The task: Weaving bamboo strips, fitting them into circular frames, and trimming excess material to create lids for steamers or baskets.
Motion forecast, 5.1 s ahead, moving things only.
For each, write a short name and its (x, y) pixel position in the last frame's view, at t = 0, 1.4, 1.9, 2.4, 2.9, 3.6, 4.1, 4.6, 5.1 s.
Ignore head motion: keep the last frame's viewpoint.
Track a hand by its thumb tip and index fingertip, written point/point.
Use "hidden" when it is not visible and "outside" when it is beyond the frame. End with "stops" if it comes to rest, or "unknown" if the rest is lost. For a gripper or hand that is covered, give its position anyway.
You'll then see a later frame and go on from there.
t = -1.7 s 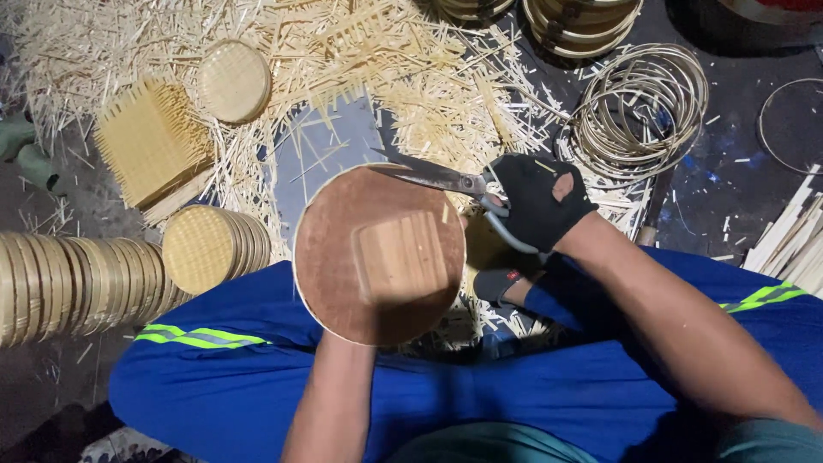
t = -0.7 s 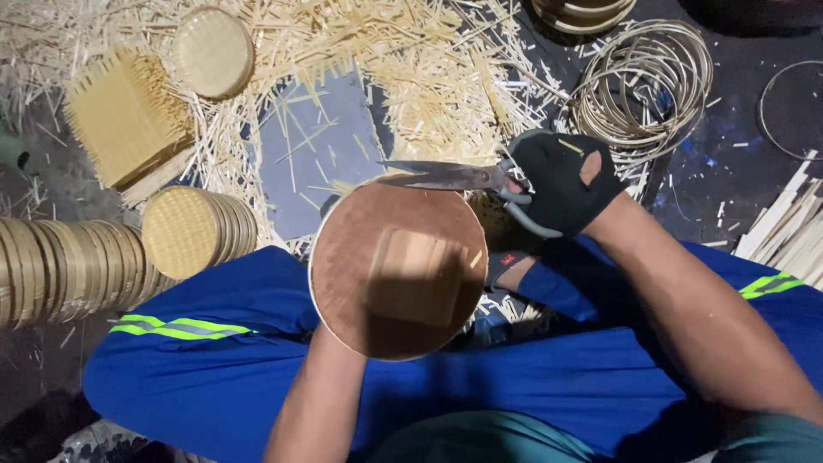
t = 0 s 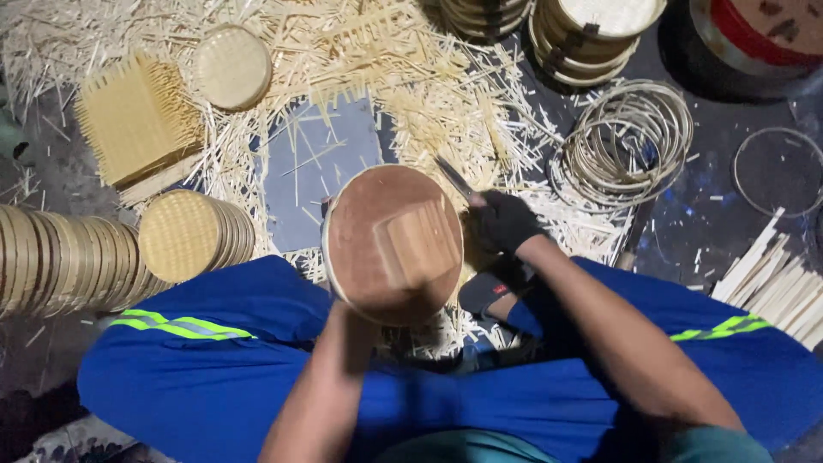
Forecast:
metal scissors: (471, 197) hidden (439, 196) stops
round wooden mold with block handle: (393, 244) (423, 229) (427, 252) (429, 251) (429, 249) (431, 241) (427, 255) (441, 253) (434, 211)
round woven bamboo lid: (391, 244) (428, 224) (439, 226) (434, 217) (433, 216) (434, 235) (434, 221) (443, 221) (429, 197)
left hand: (387, 260)/(404, 203) (365, 222)/(367, 207) (409, 237)/(417, 220) (391, 233)/(395, 222) (395, 236)/(400, 206) (354, 222)/(358, 198) (392, 228)/(404, 218) (413, 241)/(419, 218) (391, 222)/(390, 200)
right hand: (471, 204)/(477, 216) (496, 181)/(479, 163) (460, 211)/(449, 197) (466, 206)/(458, 202) (484, 205)/(478, 215) (500, 205)/(495, 223) (455, 215)/(448, 209) (476, 208)/(466, 206) (482, 201)/(482, 205)

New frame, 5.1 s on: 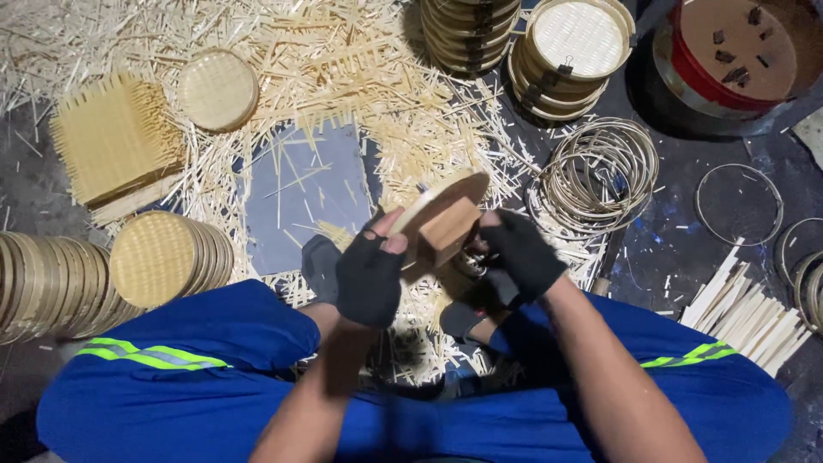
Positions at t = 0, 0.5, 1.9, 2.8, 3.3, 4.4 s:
round wooden mold with block handle: (440, 225) (442, 237) (430, 239) (421, 235) (425, 225) (245, 197)
round woven bamboo lid: (430, 210) (438, 224) (408, 276) (141, 283) stops
left hand: (401, 235)/(399, 213) (429, 238)/(432, 223) (378, 255)/(377, 255) (160, 352)/(145, 346) (184, 336)/(169, 344) (132, 205)/(129, 215)
right hand: (485, 217)/(484, 221) (442, 261)/(473, 209) (464, 245)/(493, 220) (464, 266)/(492, 243) (470, 255)/(491, 241) (346, 224)/(349, 199)

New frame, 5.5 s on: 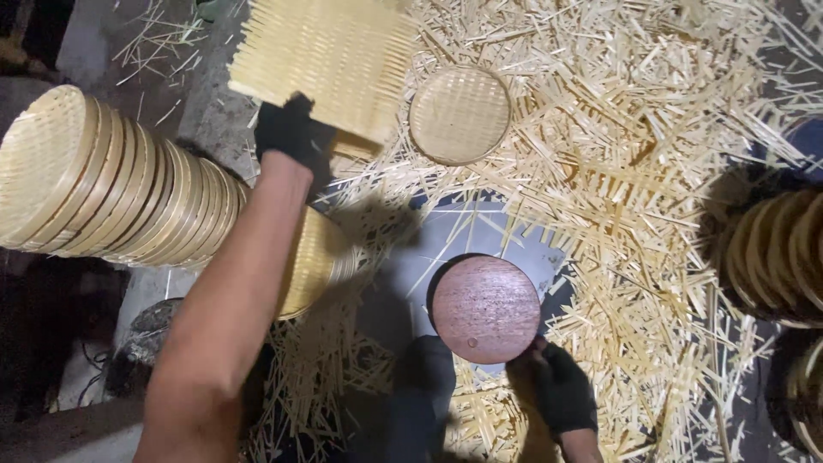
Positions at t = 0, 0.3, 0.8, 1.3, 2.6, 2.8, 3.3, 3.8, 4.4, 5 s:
round wooden mold with block handle: (485, 309) (516, 338) (516, 338) hidden hidden hidden hidden hidden hidden hidden
square woven bamboo mat with long fringe: (324, 64) (477, 209) (557, 314) (520, 286) (499, 292) (497, 293) (490, 300) (488, 300) (490, 302) (479, 304)
square woven bamboo mat: (327, 57) (483, 200) (573, 305) (631, 294) (616, 206) stops
left hand: (306, 98)/(298, 94) (432, 227)/(433, 234) (555, 359)/(572, 340) (497, 298)/(495, 302) (436, 299)/(437, 292) (435, 299)/(428, 295) (429, 284)/(427, 289) (433, 300)/(419, 301) (433, 305)/(420, 301) (455, 262)/(449, 254)
right hand: (538, 357)/(540, 344) (580, 325)/(559, 299) (528, 370)/(561, 324) (650, 345)/(653, 334) (554, 328)/(556, 326) (550, 324)/(551, 321) (550, 320)/(550, 321) (546, 322)/(546, 324) (543, 322)/(543, 323) (499, 364)/(496, 380)

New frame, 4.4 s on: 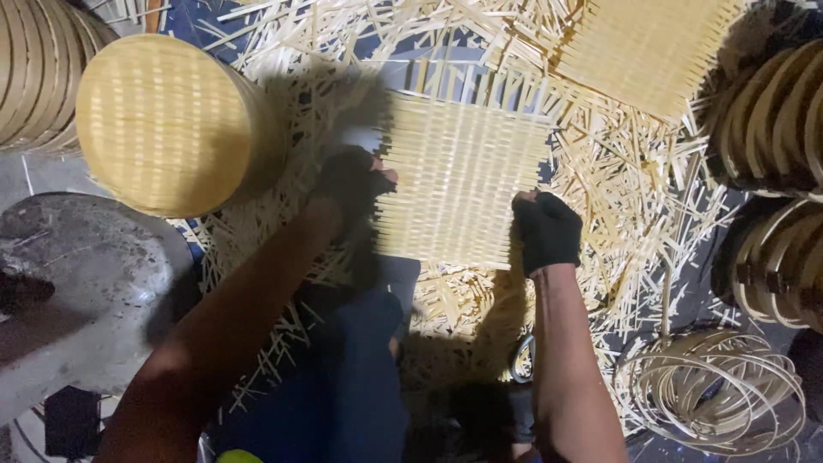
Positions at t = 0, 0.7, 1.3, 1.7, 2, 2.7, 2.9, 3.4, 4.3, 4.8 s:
square woven bamboo mat with long fringe: (460, 177) (448, 181) (451, 177) (464, 170) (469, 175) (490, 165) stops
thin bamboo ring: hidden hidden hidden hidden hidden hidden (717, 414) (728, 370) (507, 174) (472, 178)
left hand: (394, 181)/(378, 176) (421, 128)/(412, 116) (448, 237)/(460, 165) (435, 232)/(461, 175) (446, 252)/(467, 180) (479, 235)/(498, 186) (485, 250)/(504, 184) (485, 231)/(501, 186) (431, 174)/(446, 154) (394, 179)/(390, 176)
right hand: (519, 199)/(519, 201) (466, 244)/(462, 260) (441, 262)/(437, 269) (467, 236)/(465, 207) (446, 245)/(466, 201) (672, 359)/(706, 373) (771, 444)/outside (771, 431)/(772, 439) (564, 223)/(574, 215) (530, 203)/(536, 199)

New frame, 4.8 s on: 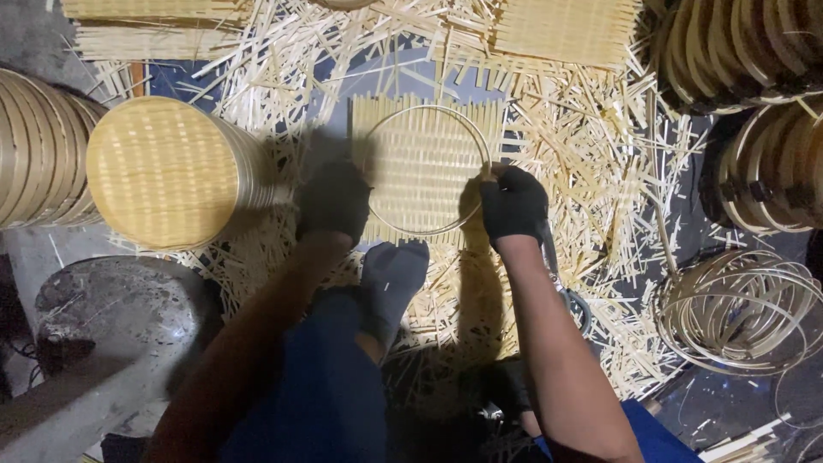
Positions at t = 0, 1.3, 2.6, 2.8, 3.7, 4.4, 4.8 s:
left hand: (359, 189)/(356, 188) (367, 160)/(357, 156) (373, 174)/(378, 143) (398, 134)/(387, 124) (392, 127)/(390, 120) (414, 115)/(417, 113) (412, 113)/(410, 116)
right hand: (484, 178)/(491, 174) (489, 177)/(489, 175) (491, 179)/(499, 156) (472, 154)/(471, 141) (482, 125)/(480, 127) (436, 102)/(434, 114) (440, 93)/(433, 110)

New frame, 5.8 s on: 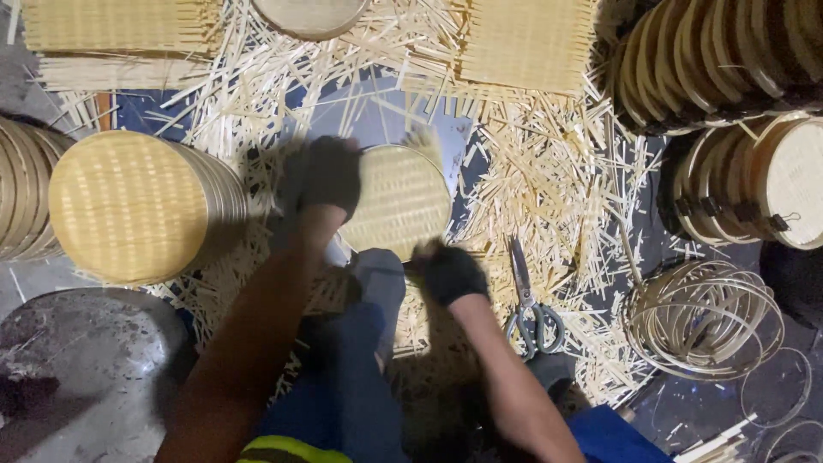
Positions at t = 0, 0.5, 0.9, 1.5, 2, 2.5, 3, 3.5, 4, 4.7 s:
round wooden mold with block handle: hidden hidden hidden (400, 182) (416, 178) (405, 167) (464, 215) hidden hidden hidden
square woven bamboo mat with long fringe: (392, 202) (416, 205) (413, 196) (435, 187) (419, 164) (407, 157) (448, 202) outside hidden hidden
thin bamboo ring: (392, 202) (416, 205) (413, 196) (424, 190) (418, 178) (406, 166) (442, 205) outside hidden hidden
left hand: (353, 153)/(349, 157) (406, 139)/(400, 148) (406, 129)/(399, 144) (362, 143)/(344, 114) (366, 225)/(333, 177) (370, 226)/(335, 179) (409, 232)/(412, 182) outside unknown
right hand: (419, 237)/(426, 246) (445, 133)/(438, 151) (448, 128)/(441, 147) (437, 194)/(452, 153) (416, 206)/(409, 162) (405, 190)/(407, 158) (444, 226)/(496, 185) outside outside (555, 382)/(569, 350)

